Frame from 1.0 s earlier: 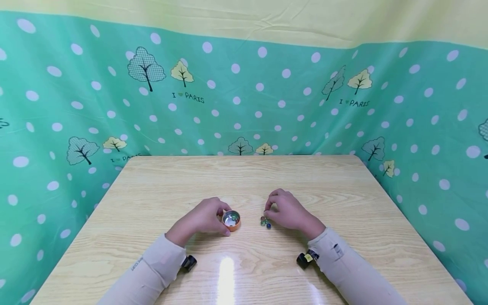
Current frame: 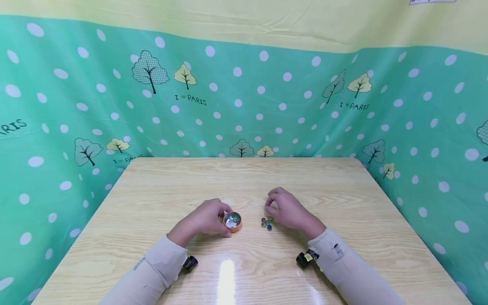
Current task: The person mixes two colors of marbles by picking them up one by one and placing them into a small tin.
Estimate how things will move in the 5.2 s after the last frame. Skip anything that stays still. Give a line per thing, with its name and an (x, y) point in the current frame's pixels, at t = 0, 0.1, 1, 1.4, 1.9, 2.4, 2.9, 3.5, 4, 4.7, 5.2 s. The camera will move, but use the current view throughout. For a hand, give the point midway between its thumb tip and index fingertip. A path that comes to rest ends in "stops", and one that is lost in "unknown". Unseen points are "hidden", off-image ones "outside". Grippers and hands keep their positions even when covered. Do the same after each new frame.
small pale glass marble: (266, 209) (265, 208) (256, 201) (251, 201) (247, 203) (245, 205) (242, 209) (239, 213) (239, 214) (238, 214) hidden
right hand: (263, 210) (262, 209) (253, 203) (249, 203) (245, 205) (242, 208) (239, 212) (237, 216) stops

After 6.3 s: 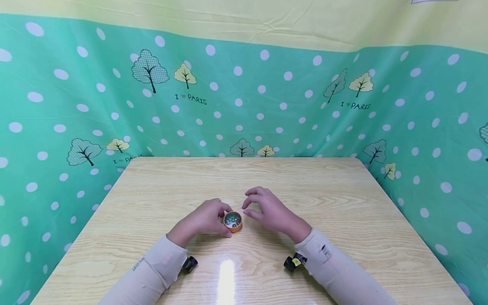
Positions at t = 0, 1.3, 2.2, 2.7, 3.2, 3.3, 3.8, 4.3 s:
right hand: (241, 213) (252, 206) (264, 206) (266, 208) (269, 216) stops

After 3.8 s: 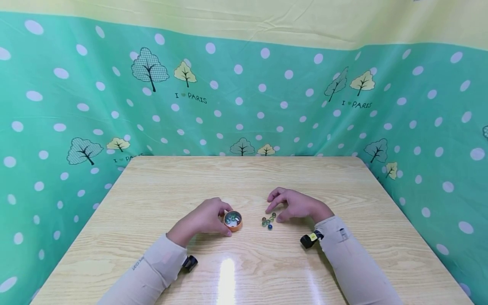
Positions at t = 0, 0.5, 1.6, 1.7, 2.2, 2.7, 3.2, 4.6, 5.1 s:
amber glass marble: (274, 215) (274, 215) (274, 215) (274, 215) (273, 213) (272, 211) (270, 210) (256, 202) (251, 204)
right hand: (270, 219) (269, 219) (270, 219) (270, 219) (269, 217) (268, 215) (266, 213) (253, 205) (247, 208)

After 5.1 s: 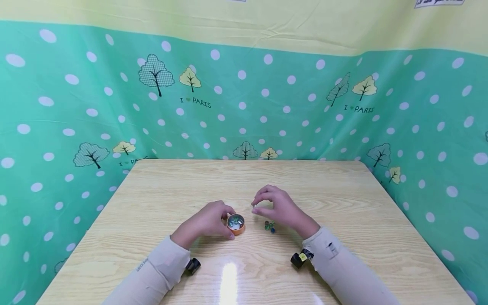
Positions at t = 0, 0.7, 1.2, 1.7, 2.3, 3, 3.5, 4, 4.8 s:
amber glass marble: (254, 207) (249, 209) (246, 213) (243, 216) (242, 217) hidden hidden hidden hidden
right hand: (250, 210) (245, 212) (241, 216) (238, 220) (237, 222) (238, 222) (240, 221) (243, 221) (249, 219)

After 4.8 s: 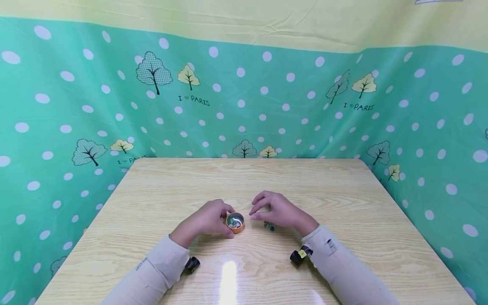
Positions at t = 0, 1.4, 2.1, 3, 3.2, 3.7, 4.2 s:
right hand: (248, 218) (264, 221) (268, 224) stops

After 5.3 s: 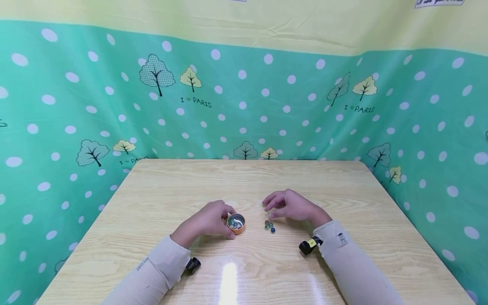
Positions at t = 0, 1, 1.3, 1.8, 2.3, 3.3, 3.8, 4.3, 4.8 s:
yellow-green glass marble: (268, 213) (257, 208) (254, 209) (251, 211) (247, 212) (243, 218) (241, 219) hidden hidden
right hand: (265, 215) (254, 210) (251, 211) (247, 213) (243, 214) (238, 220) (237, 223) (238, 222) (253, 214)

